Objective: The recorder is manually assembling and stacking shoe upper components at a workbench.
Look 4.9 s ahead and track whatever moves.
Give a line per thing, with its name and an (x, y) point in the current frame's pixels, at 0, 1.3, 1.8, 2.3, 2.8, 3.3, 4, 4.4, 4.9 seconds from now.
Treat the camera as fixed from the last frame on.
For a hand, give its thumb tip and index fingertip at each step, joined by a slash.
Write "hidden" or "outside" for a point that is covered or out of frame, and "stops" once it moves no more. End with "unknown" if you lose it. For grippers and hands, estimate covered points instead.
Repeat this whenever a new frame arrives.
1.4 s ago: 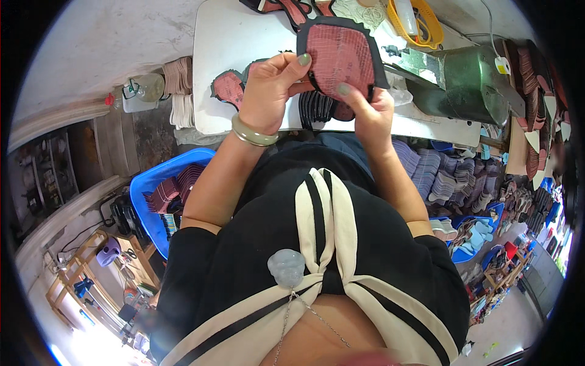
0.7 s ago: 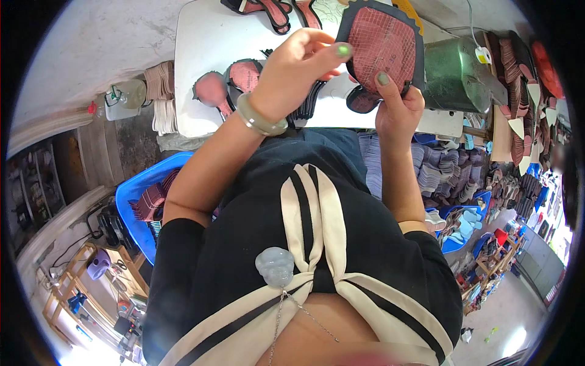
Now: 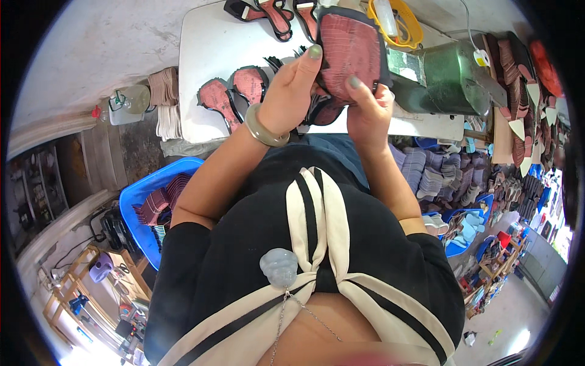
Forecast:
pink insole with black edging: (351, 59) (345, 75) (355, 43) (355, 48) (346, 55) (351, 71) (303, 28) (250, 20) (250, 20)
left hand: (312, 45)/(339, 70) (337, 79)/(334, 68) (354, 49)/(359, 45) (353, 52)/(349, 50) (344, 50)/(337, 41) (346, 54)/(331, 43) (252, 63)/(245, 62) (258, 114)/(235, 98) (232, 118)/(210, 115)
right hand: (352, 81)/(346, 63) (348, 88)/(339, 98) (352, 68)/(344, 74) (362, 65)/(355, 72) (360, 61)/(347, 72) (335, 98)/(334, 99) (309, 59)/(315, 41) (274, 66)/(275, 69) (263, 112)/(267, 102)

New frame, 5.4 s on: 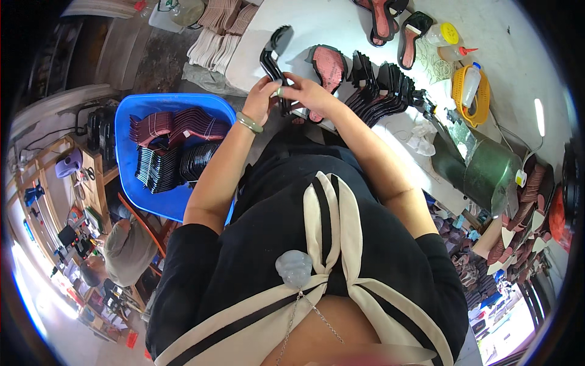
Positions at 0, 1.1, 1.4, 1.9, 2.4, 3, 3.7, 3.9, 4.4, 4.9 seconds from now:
pink insole with black edging: (274, 66) (420, 97) (439, 101) (463, 137) (471, 155) (485, 159) (456, 141) (456, 122) (461, 109) (456, 113)
left hand: (279, 82)/(282, 78) (335, 58)/(366, 69) (378, 64)/(394, 69) (363, 62)/(389, 80) (403, 98)/(394, 108) (414, 107)/(418, 114) (419, 120)/(415, 112) (429, 110)/(434, 99) (436, 101)/(437, 98) (435, 105)/(434, 99)
right hand: (282, 93)/(286, 77) (368, 126)/(358, 111) (364, 127)/(358, 112) (389, 126)/(382, 117) (385, 139)/(380, 134) (438, 134)/(434, 112) (421, 133)/(412, 126) (422, 124)/(411, 124) (428, 111)/(421, 113) (435, 120)/(424, 119)

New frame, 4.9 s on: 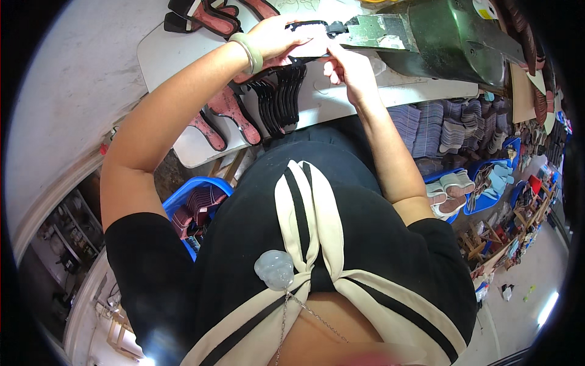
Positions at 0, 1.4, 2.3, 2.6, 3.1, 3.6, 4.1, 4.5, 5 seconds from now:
pink insole with black edging: (297, 46) (220, 48) (179, 70) stops
pink insole with black edging: (209, 131) (209, 131) (189, 141) (187, 144) (196, 149) (214, 120) (197, 161) (214, 144) (240, 115)
pink insole with black edging: hidden hidden (201, 131) (201, 131) (206, 134) (196, 107) (192, 115) stops
left hand: (312, 39)/(314, 30) (200, 82)/(186, 82) (202, 135)/(208, 127) (203, 139)/(211, 124) (211, 147)/(211, 131) (212, 117)/(193, 115) (187, 120)/(194, 111) (210, 129)/(222, 117) (208, 104)/(228, 91)
right hand: (332, 48)/(323, 59) (257, 64)/(255, 47) (226, 147)/(216, 113) (233, 164)/(224, 127) (240, 168)/(223, 129) (244, 120)/(241, 115) (260, 151)/(240, 121) (271, 118)/(265, 112) (286, 108)/(277, 91)

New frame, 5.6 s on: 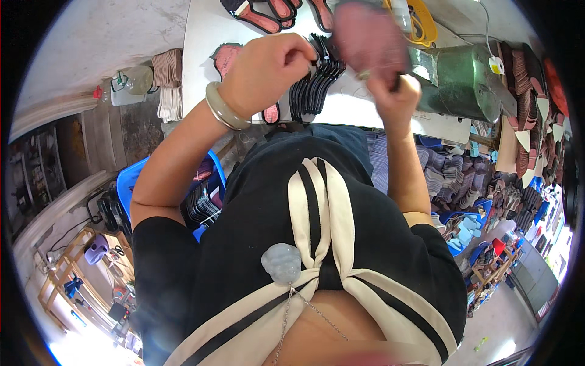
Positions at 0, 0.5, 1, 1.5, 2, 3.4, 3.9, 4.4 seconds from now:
pink insole with black edging: (369, 41) (387, 33) (358, 36) (322, 41) (346, 45) (365, 39) (355, 46) (358, 59)
left hand: (304, 56)/(304, 57) (341, 24)/(344, 29) (333, 43)/(333, 55) (316, 48)/(327, 37) (336, 52)/(345, 64) (363, 44)/(365, 38) (360, 44)/(358, 33) (363, 49)/(351, 34)
right hand: (372, 72)/(383, 73) (379, 55)/(373, 49) (350, 62)/(347, 55) (326, 80)/(326, 70) (343, 71)/(358, 55) (370, 59)/(365, 65) (367, 68)/(355, 74) (345, 88)/(338, 84)

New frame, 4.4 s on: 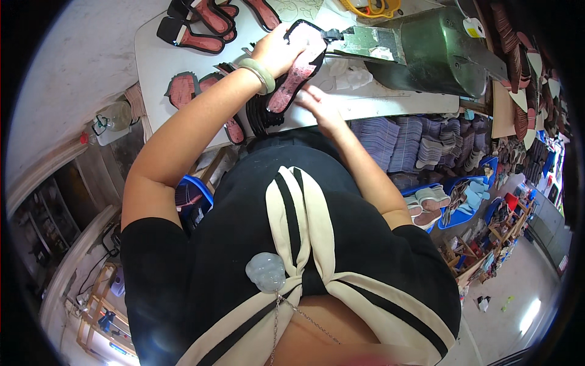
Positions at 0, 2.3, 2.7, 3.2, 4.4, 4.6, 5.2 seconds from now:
pink insole with black edging: (297, 64) (197, 18) stops
pink insole with black edging: (183, 93) (243, 81) (279, 90) (306, 49) (297, 45) (295, 52) (311, 68)
left hand: (308, 44)/(294, 30) (260, 76)/(266, 72) (279, 81)/(284, 73) (310, 49)/(315, 28) (305, 38)/(301, 29) (300, 36)/(295, 26) (303, 38)/(283, 36)
right hand: (299, 93)/(293, 89) (288, 79)/(292, 64) (318, 87)/(313, 74) (316, 62)/(309, 77) (305, 65)/(294, 72) (285, 73)/(281, 79) (314, 79)/(311, 77)

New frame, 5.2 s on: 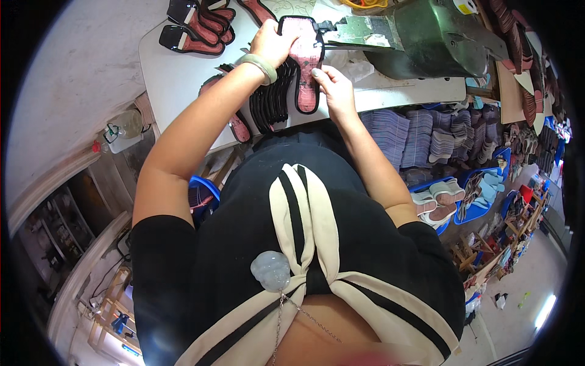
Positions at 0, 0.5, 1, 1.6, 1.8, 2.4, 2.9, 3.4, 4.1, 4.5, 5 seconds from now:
pink insole with black edging: (304, 59) (248, 53) (177, 56) (177, 56) (177, 56) (177, 56) (177, 56) (177, 56) (177, 56) (177, 56) hidden
pink insole with black edging: (236, 123) (236, 123) (208, 112) (202, 127) (206, 126) (212, 86) (184, 127) (183, 156) (204, 112) (271, 90) (296, 37)
pink insole with black edging: hidden hidden hidden (205, 126) (209, 126) (203, 101) stops
left hand: (298, 34)/(280, 34) (221, 72)/(214, 76) (235, 120)/(220, 121) (217, 133)/(225, 125) (217, 138)/(229, 134) (182, 93)/(200, 73) (186, 110)/(206, 96) (202, 129)/(210, 108) (232, 98)/(243, 90) (278, 90)/(272, 85) (304, 35)/(310, 18)
right hand: (312, 73)/(310, 72) (262, 64)/(258, 52) (196, 77)/(206, 74) (236, 161)/(220, 126) (244, 163)/(226, 128) (248, 114)/(243, 104) (245, 138)/(238, 125) (253, 117)/(252, 108) (256, 118)/(249, 108) (305, 85)/(298, 88) (309, 52)/(303, 61)

